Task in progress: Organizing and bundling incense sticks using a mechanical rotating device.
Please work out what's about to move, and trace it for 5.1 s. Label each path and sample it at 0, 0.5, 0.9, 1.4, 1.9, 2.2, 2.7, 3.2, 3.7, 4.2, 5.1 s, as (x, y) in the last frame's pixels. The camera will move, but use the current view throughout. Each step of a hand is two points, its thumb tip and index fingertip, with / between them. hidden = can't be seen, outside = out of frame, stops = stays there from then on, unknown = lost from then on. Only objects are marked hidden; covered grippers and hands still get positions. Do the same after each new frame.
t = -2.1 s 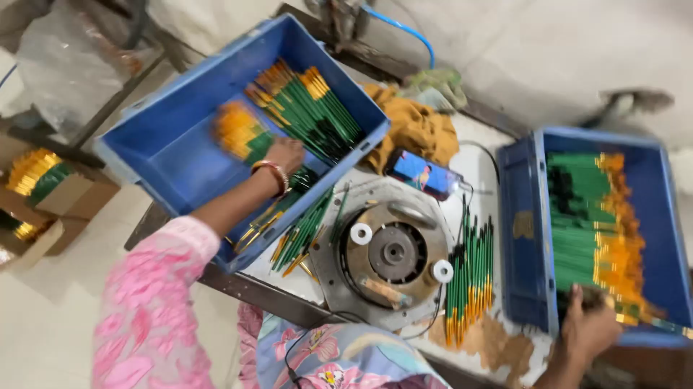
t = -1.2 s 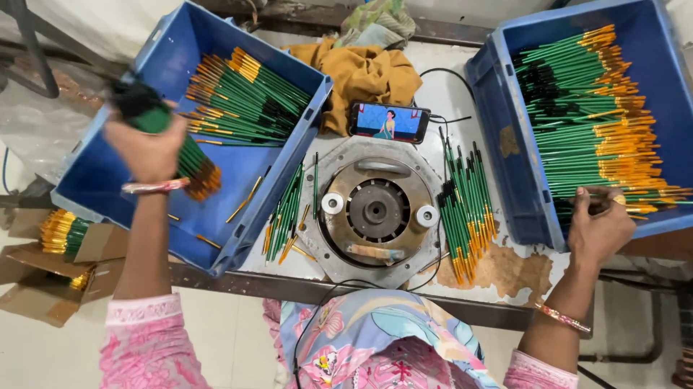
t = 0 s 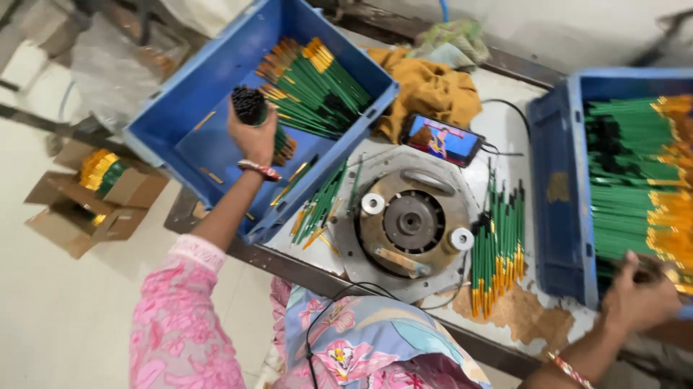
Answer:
large bundle of green brushes with orange tips: (262, 124) (256, 159) (279, 206) (283, 215) (299, 215) (301, 217) (261, 214) (271, 217) (279, 219) (258, 239) (370, 289)
single green brush: hidden hidden hidden hidden hidden (321, 187) (334, 186) (340, 193) stops
left hand: (272, 104)/(250, 93) (220, 122)/(229, 126) (246, 156)/(257, 158) (255, 170)/(265, 170) (272, 172)/(284, 174) (272, 171)/(281, 173) (225, 175)/(233, 176) (238, 176)/(248, 180) (248, 180)/(255, 184) (229, 208)/(232, 197) (385, 280)/(386, 254)
right hand: (628, 265)/(634, 269) (626, 264)/(630, 265) (349, 241)/(351, 225) (329, 236)/(325, 211) (338, 231)/(333, 206) (340, 210)/(339, 194) (348, 182)/(358, 168) (315, 261)/(315, 249) (326, 254)/(326, 239) (387, 188)/(389, 187) (382, 254)/(389, 228)

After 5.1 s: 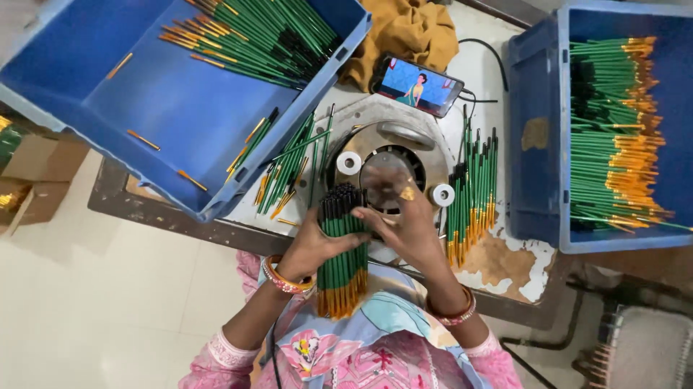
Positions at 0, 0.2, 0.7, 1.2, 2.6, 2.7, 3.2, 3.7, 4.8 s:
large bundle of green brushes with orange tips: (342, 251) (339, 247) (302, 248) (311, 244) (315, 243) (312, 246) (315, 243) (338, 254) (309, 236)
small bunch of green brushes: hidden (395, 227) (440, 190) (410, 183) (409, 179) (406, 181) (424, 181) (402, 196) (513, 184)
left hand: (357, 240)/(357, 212) (362, 233)/(352, 198) (308, 221)/(303, 207) (321, 218)/(314, 204) (322, 220)/(318, 209) (322, 218)/(318, 211) (328, 226)/(321, 204) (357, 245)/(353, 210) (316, 209)/(316, 203)
right hand: (354, 214)/(360, 184) (410, 202)/(415, 197) (464, 190)/(464, 196) (407, 183)/(409, 180) (406, 187)/(412, 180) (402, 183)/(408, 179) (413, 181)/(420, 182) (400, 183)/(383, 192) (494, 169)/(485, 179)

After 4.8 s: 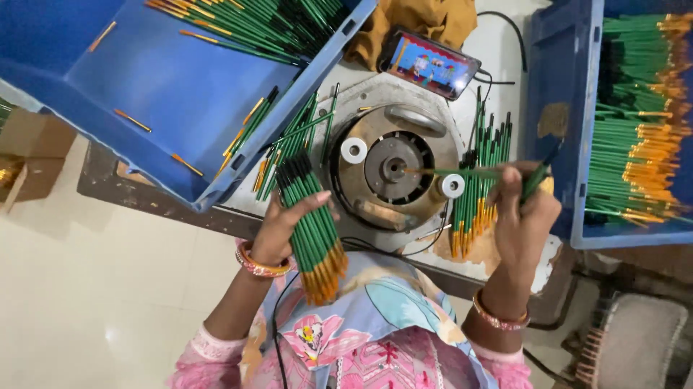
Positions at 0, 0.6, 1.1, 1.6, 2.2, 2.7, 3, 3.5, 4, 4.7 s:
large bundle of green brushes with orange tips: (312, 229) (320, 232) (324, 232) (312, 215) (316, 233) (325, 235) (319, 226) (316, 230) (323, 236) (325, 233)
small bunch of green brushes: (528, 182) (420, 174) (418, 181) (508, 173) (414, 179) (444, 193) (485, 183) (414, 174) (412, 173) (464, 199)
left hand: (320, 201)/(319, 194) (330, 206)/(328, 200) (344, 221)/(334, 191) (333, 198)/(322, 185) (324, 205)/(327, 201) (347, 227)/(340, 208) (341, 215)/(330, 194) (327, 211)/(325, 203) (339, 223)/(335, 210) (333, 214)/(334, 206)
right hand: (509, 166)/(499, 175) (418, 178)/(423, 169) (411, 180)/(410, 173) (482, 168)/(477, 174) (414, 185)/(416, 169) (424, 189)/(421, 187) (456, 179)/(455, 180) (414, 183)/(418, 166) (414, 183)/(414, 166) (449, 196)/(454, 187)

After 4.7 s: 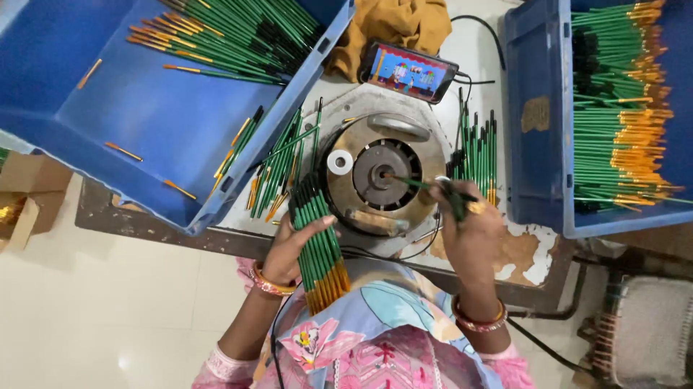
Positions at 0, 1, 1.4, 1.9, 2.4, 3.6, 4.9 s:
small bunch of green brushes: (453, 200) (418, 206) (476, 190) (392, 175) stops
left hand: (325, 225)/(326, 216) (342, 235)/(329, 206) (326, 218)/(324, 205) (327, 222)/(325, 210) (333, 233)/(327, 216) (335, 223)/(330, 210) (332, 225)/(328, 215)
right hand: (437, 198)/(441, 189) (399, 199)/(401, 192) (451, 194)/(458, 189) (398, 186)/(398, 169) (396, 189)/(396, 170) (397, 186)/(400, 169) (402, 189)/(404, 169)

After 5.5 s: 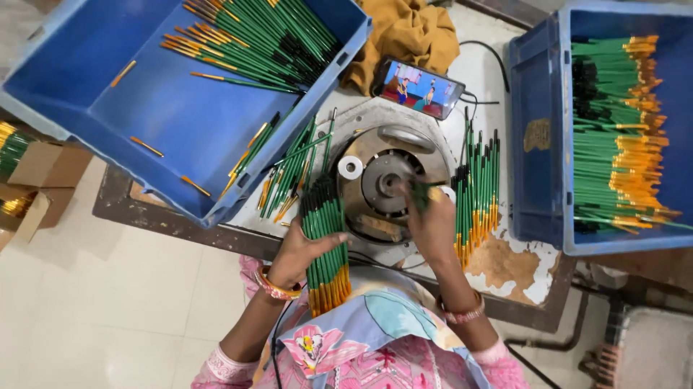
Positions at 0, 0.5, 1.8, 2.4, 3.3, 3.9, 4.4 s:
small bunch of green brushes: (418, 194) (469, 204) (372, 238) (400, 189) (371, 236) (400, 188) (395, 181)
left hand: (342, 239)/(337, 217) (332, 222)/(332, 215) (352, 252)/(351, 224) (330, 230)/(330, 221) (353, 251)/(347, 227) (329, 223)/(327, 210) (327, 228)/(325, 222)
right hand: (405, 193)/(414, 184) (450, 193)/(455, 185) (374, 238)/(385, 226) (408, 196)/(411, 177) (378, 235)/(383, 223) (405, 201)/(407, 172) (401, 194)/(408, 172)

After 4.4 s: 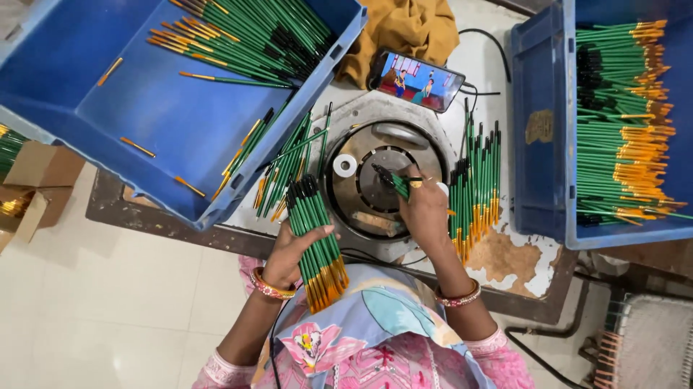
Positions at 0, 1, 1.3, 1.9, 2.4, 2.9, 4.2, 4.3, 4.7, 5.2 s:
large bundle of green brushes with orange tips: (315, 243) (316, 244) (315, 244) (328, 249) (340, 258) (318, 246) (283, 220) (281, 219) (326, 253) (305, 246)
small bunch of green brushes: (395, 182) (399, 190) (398, 186) (368, 244) (424, 235) (400, 196) (631, 220) (631, 214) (622, 209) (622, 209)
left hand: (326, 230)/(324, 224) (332, 226)/(326, 218) (327, 227)/(323, 221) (352, 259)/(345, 237) (362, 270)/(364, 245) (336, 235)/(334, 224) unknown
right hand: (401, 195)/(408, 172) (407, 203)/(410, 177) (403, 203)/(412, 176) (369, 244)/(369, 218) (403, 244)/(408, 234) (408, 210)/(414, 180) (587, 219)/(606, 203) (564, 219)/(591, 200) (474, 201)/(478, 180) (500, 190)/(492, 194)

